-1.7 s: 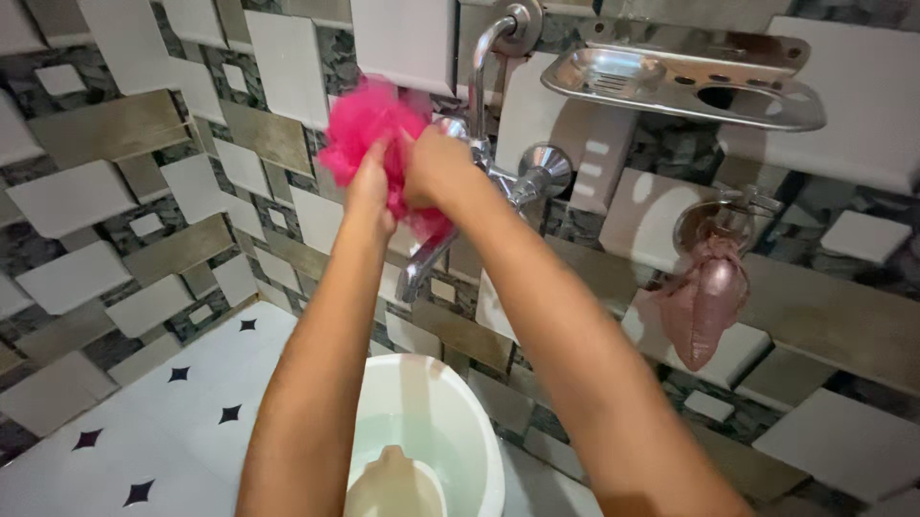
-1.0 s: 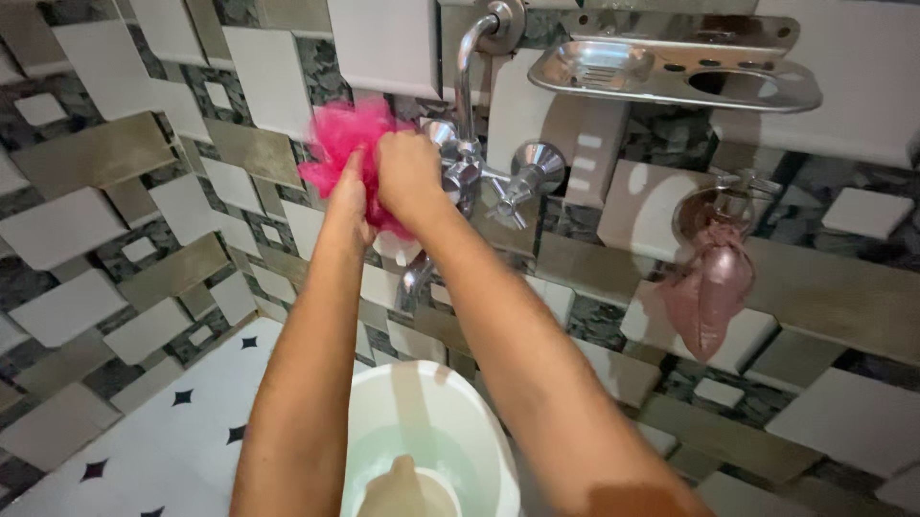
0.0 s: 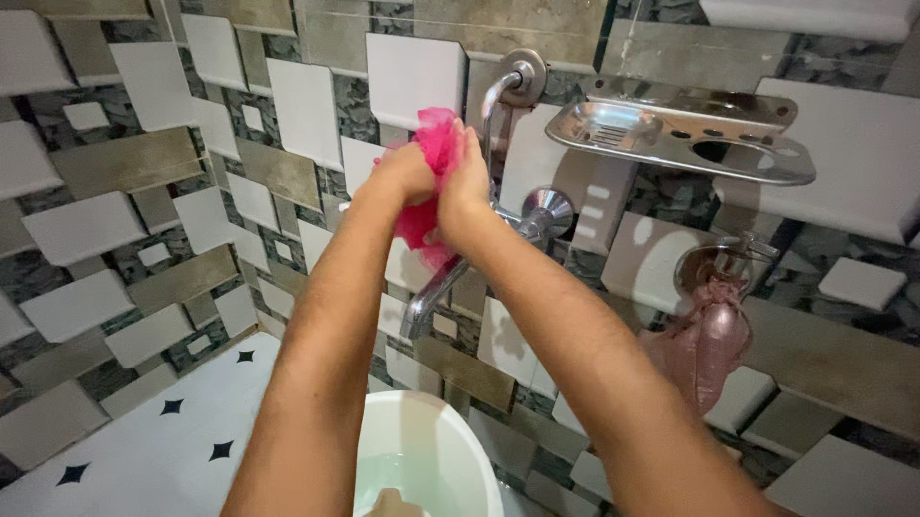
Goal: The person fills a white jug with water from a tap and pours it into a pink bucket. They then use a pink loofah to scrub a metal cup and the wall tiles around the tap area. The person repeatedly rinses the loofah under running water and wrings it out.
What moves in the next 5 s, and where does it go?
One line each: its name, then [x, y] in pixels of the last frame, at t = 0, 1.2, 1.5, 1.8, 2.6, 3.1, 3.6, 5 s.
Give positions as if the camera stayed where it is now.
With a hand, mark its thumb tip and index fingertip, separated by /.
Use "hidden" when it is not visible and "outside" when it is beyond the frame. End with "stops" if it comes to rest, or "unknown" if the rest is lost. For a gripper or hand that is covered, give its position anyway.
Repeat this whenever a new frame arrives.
pink mesh loofah: [428, 180] [406, 163] [432, 153] [407, 138] [321, 166] [400, 158] [392, 189] [344, 148]
left hand: [437, 179]/[439, 164] [405, 170]/[402, 153] [418, 172]/[428, 149] [389, 151]/[379, 111] [309, 177]/[280, 160] [423, 188]/[407, 162] [398, 219]/[380, 187] [325, 125]/[335, 106]
right hand: [438, 227]/[443, 145] [427, 227]/[426, 187] [445, 235]/[441, 219] [431, 223]/[428, 171] [441, 210]/[431, 198] [428, 200]/[419, 124] [435, 214]/[416, 171] [343, 132]/outside

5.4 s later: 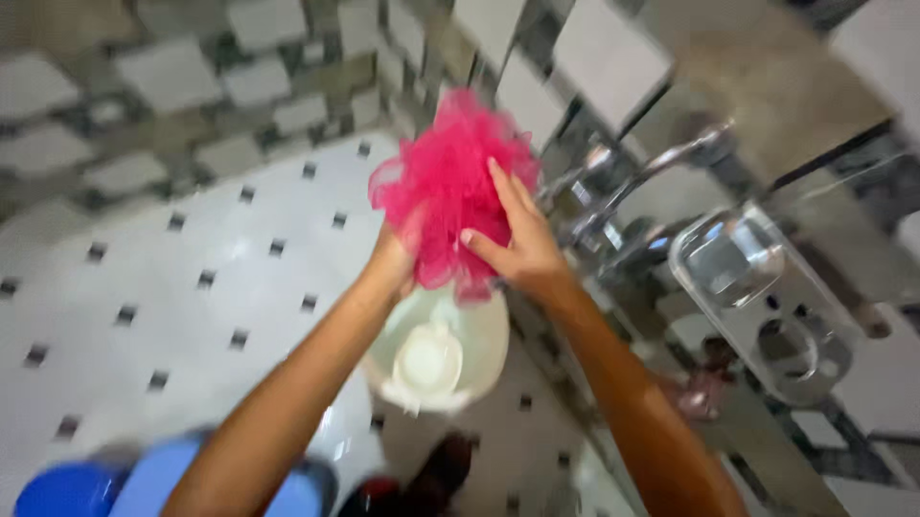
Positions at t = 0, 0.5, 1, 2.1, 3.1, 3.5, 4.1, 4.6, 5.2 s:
pink mesh loofah: [454, 190] [421, 274] [423, 291] [430, 306] stops
white plastic jug: [428, 360] [428, 360] [428, 360] [432, 353] [516, 409] [511, 406] [470, 355] [442, 310] [398, 268]
left hand: [429, 193]/[440, 171] [414, 281]/[414, 273] [420, 286]/[430, 292] [410, 365]/[400, 350] [483, 444]/[475, 418] [472, 436]/[463, 421] [432, 388]/[426, 379] [400, 342]/[392, 330] [355, 268]/[364, 256]
right hand: [466, 235]/[495, 154] [443, 292]/[460, 256] [442, 298]/[452, 287] [436, 362]/[457, 360] [517, 455]/[529, 443] [520, 450]/[527, 442] [487, 393]/[497, 385] [456, 349]/[465, 349] [395, 316]/[404, 319]

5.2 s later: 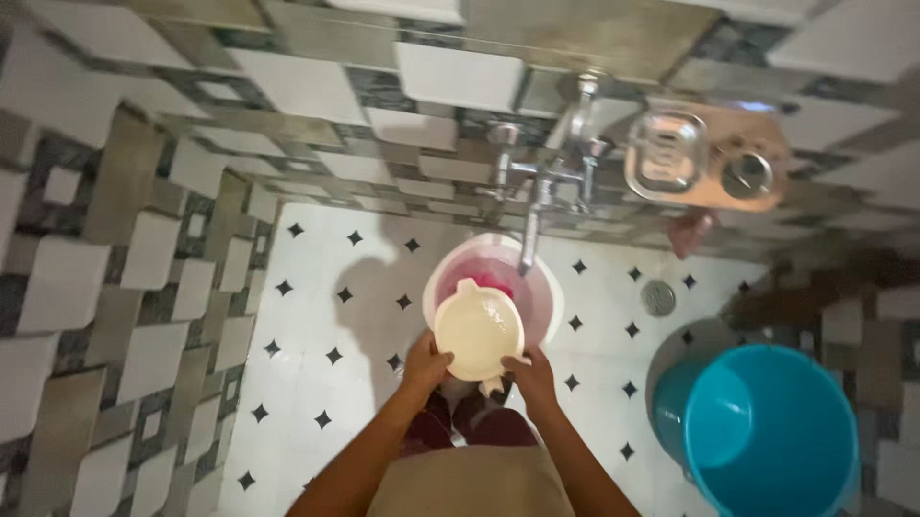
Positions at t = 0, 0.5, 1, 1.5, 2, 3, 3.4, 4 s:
pink mesh loofah: [486, 281] [486, 281] [486, 281] [486, 281] [486, 281] [462, 297] [468, 300] [495, 323]
white plastic jug: [479, 332] [483, 340] [497, 344] [519, 333] stops
left hand: [451, 354]/[443, 339] [450, 342]/[449, 333] [462, 344]/[461, 340] [486, 348]/[481, 347] [472, 318]/[473, 316] [447, 313]/[449, 305] [459, 308]/[458, 302] [484, 312]/[496, 304]
right hand: [506, 357]/[509, 349] [501, 375]/[509, 372] [512, 371]/[522, 368] [540, 350]/[545, 343] [490, 331]/[495, 328] [453, 318]/[462, 313] [459, 321]/[463, 312] [471, 353]/[499, 331]

